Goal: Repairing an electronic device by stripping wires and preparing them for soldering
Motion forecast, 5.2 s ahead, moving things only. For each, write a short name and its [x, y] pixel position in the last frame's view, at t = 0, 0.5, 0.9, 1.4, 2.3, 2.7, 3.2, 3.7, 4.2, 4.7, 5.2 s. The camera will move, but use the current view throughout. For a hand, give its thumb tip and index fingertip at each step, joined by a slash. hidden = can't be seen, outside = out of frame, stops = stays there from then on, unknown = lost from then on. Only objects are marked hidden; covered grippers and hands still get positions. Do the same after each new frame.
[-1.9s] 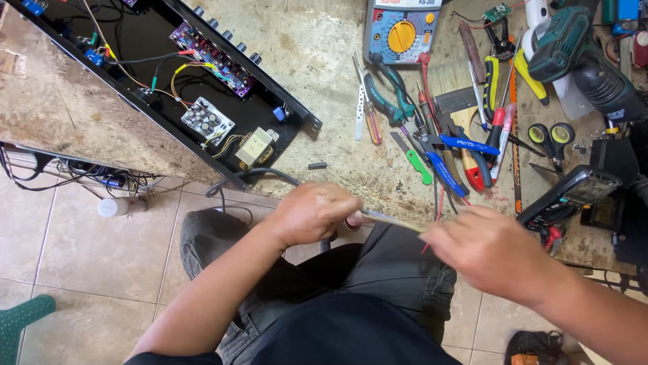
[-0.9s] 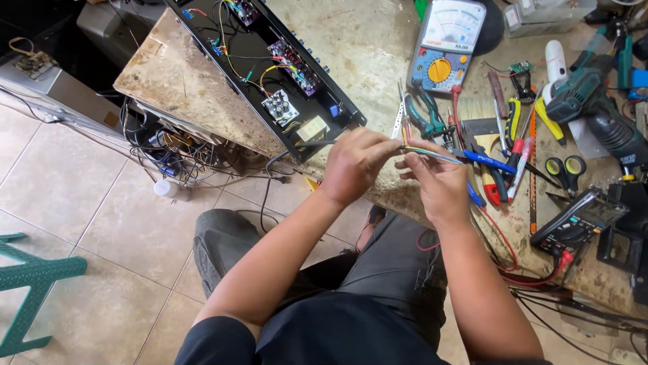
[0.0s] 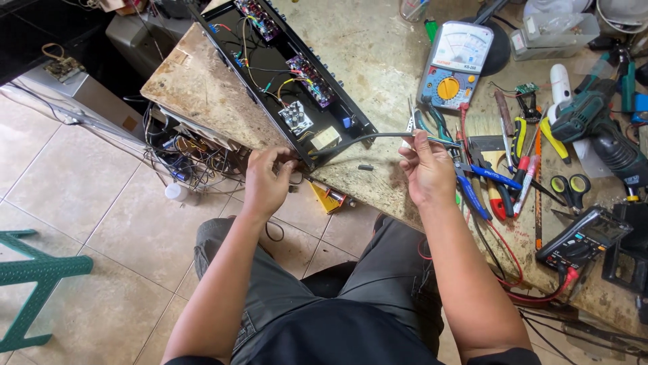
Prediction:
black power cable: [349, 143] [337, 147] [283, 159] [323, 159] [328, 155] [324, 161] [323, 160] [321, 159] [325, 159] [325, 159] [318, 161]
left hand: [293, 166]/[289, 153] [285, 167]/[287, 155] [235, 174]/[237, 167] [313, 168]/[313, 160] [321, 160]/[313, 162] [351, 128]/[352, 123] [349, 131]/[351, 128] [344, 131]/[345, 128] [338, 133]/[340, 129] [316, 146]/[319, 127] [285, 171]/[289, 163]
right hand: [422, 132]/[416, 136] [409, 130]/[404, 133] [331, 169]/[331, 170] [339, 151]/[334, 155] [343, 146]/[336, 144] [341, 147]/[338, 144] [338, 149]/[334, 147] stops

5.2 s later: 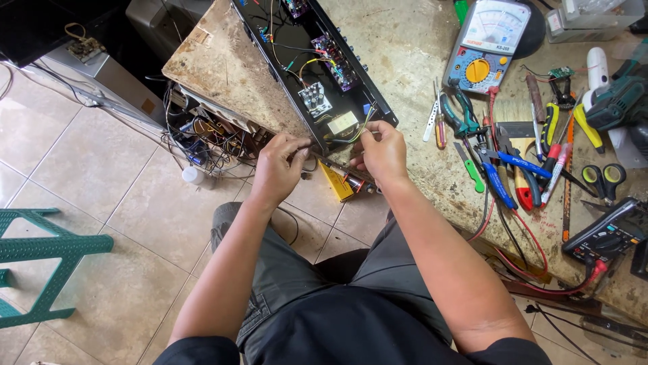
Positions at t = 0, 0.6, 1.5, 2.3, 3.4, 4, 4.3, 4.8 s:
black power cable: [339, 142] [333, 142] [303, 145] stops
small black cable sleeve: hidden [387, 150] [315, 171] [300, 158] [294, 157] [288, 156] [286, 154] [292, 154]
left hand: [306, 152]/[310, 143] [306, 149]/[307, 140] [290, 155]/[292, 144] [290, 159]/[291, 150] [287, 161]/[284, 155] [283, 159]/[281, 154] [281, 158]/[280, 152] [290, 156]/[290, 156]
right hand: [364, 132]/[359, 130] [420, 161]/[420, 153] [314, 179]/[315, 171] [310, 156]/[310, 156] [303, 154]/[302, 154] [297, 156]/[301, 154] stops

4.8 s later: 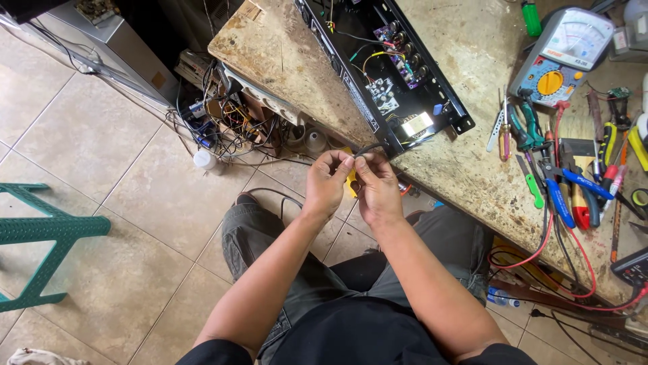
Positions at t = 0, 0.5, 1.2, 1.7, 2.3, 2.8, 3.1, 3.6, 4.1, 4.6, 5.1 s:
black power cable: [364, 150] [365, 149] [369, 151] [363, 156] [367, 148] [385, 149] [374, 153] [386, 155] [386, 152] [388, 156] [390, 158]
open black amplifier chassis: [380, 63] [380, 63] [380, 63] [380, 63] [376, 61] [383, 65] [381, 65] [384, 65] [383, 66] [391, 65] [395, 66]
left hand: [352, 157]/[350, 157] [349, 158]/[348, 159] [362, 160]/[361, 157] [365, 168]/[362, 158] [371, 154]/[372, 146] [381, 150]/[386, 145] [384, 152]/[383, 143] [381, 149]/[379, 142] [384, 152]/[382, 147] [378, 148]/[382, 145] [378, 149]/[384, 145]
right hand: [356, 156]/[364, 155] [355, 159]/[361, 158] [363, 157]/[365, 161] [365, 162]/[366, 156] [412, 150]/[413, 136] [413, 150]/[411, 134] [408, 143]/[401, 125] [395, 165]/[399, 149] [395, 157]/[396, 146] [399, 157]/[396, 153] [399, 158]/[394, 153]

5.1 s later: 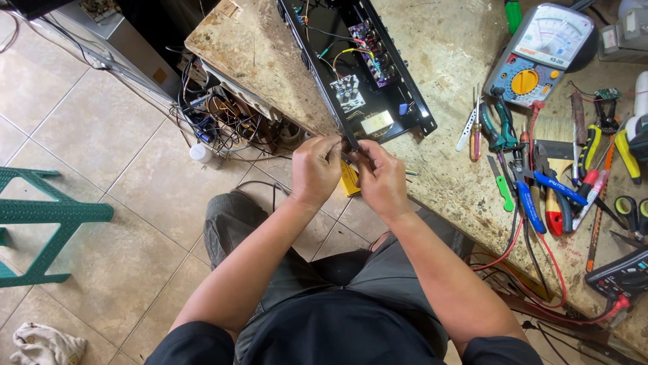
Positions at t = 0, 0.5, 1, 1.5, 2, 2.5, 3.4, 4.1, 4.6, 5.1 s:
black power cable: [346, 152] [342, 145] [342, 143] [344, 146] [344, 147] [340, 145] [361, 144] [339, 145] [377, 154] [380, 148]
left hand: [338, 144]/[343, 140] [341, 150]/[339, 139] [336, 145]/[338, 139] [338, 148]/[339, 145] [337, 147]/[340, 146] [332, 148]/[335, 141] [342, 156]/[339, 135] [338, 146]/[340, 138] [367, 156]/[370, 140] [365, 155]/[364, 150]
right hand: [352, 153]/[348, 147] [384, 168]/[398, 153] [370, 160]/[377, 150] [355, 155]/[358, 155] [350, 155]/[353, 158] [354, 158]/[353, 156] [382, 162]/[387, 158] [366, 144]/[360, 143] [393, 169]/[396, 156] [397, 148]/[400, 152]

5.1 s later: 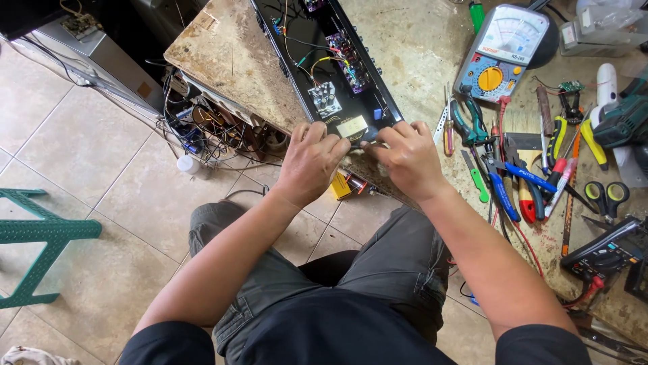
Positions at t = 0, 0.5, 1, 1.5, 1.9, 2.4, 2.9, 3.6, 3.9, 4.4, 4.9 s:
black power cable: [354, 146] [356, 146] [356, 143] [355, 143] [345, 149] [302, 149] [300, 151] [302, 154] [309, 147] [320, 150] [314, 151]
left hand: [341, 154]/[340, 148] [339, 154]/[341, 148] [344, 152]/[338, 154] [342, 156]/[341, 149] [331, 156]/[329, 154] [384, 128]/[388, 126] [375, 132]/[375, 121] [379, 138]/[379, 126] [380, 160]/[386, 158] [387, 158]/[392, 154] [390, 154]/[392, 150]
right hand: [371, 145]/[374, 149] [371, 136]/[380, 136] [372, 137]/[379, 128] [387, 135]/[391, 117] [394, 151]/[407, 135] [401, 142]/[399, 136] [398, 143]/[408, 135] [400, 145]/[410, 136] [411, 173]/[422, 164] [560, 202]/[576, 187] [565, 141]/[567, 142]

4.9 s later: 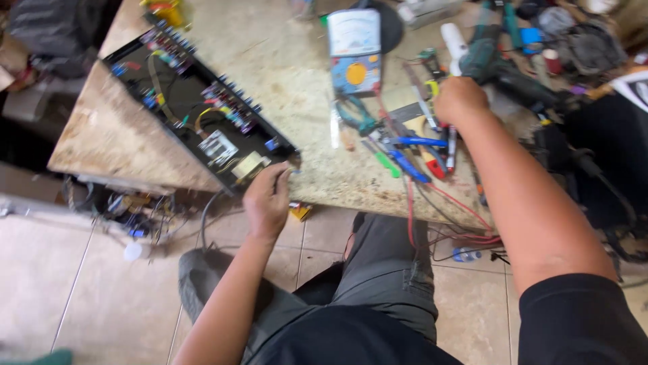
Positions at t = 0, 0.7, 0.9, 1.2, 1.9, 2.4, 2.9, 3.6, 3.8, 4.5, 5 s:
black power cable: [215, 198] [210, 196] [205, 198] [202, 201] [204, 197] [200, 201] stops
yellow-handled wire stripper: [439, 81] [453, 42] [480, 30] [457, 88] [319, 191] [307, 202] [305, 202] [308, 202] [310, 203] [300, 205] [307, 199]
left hand: [288, 171]/[288, 167] [285, 187]/[281, 178] [280, 186]/[279, 179] [283, 176]/[282, 170] [272, 171]/[278, 171] [270, 178]/[275, 180] [275, 181]/[279, 179] [277, 182]/[281, 182] [278, 182]/[280, 182] [276, 184]/[280, 188] [279, 179]/[282, 187]
right hand: [438, 98]/[441, 98] [463, 53]/[460, 56] [484, 48]/[475, 47] [472, 107]/[453, 82] [331, 205]/[322, 195] [315, 204]/[292, 210] [312, 205]/[291, 208] [311, 212]/[301, 210] [308, 216]/[305, 199] [291, 217]/[293, 191] [307, 207]/[298, 211]

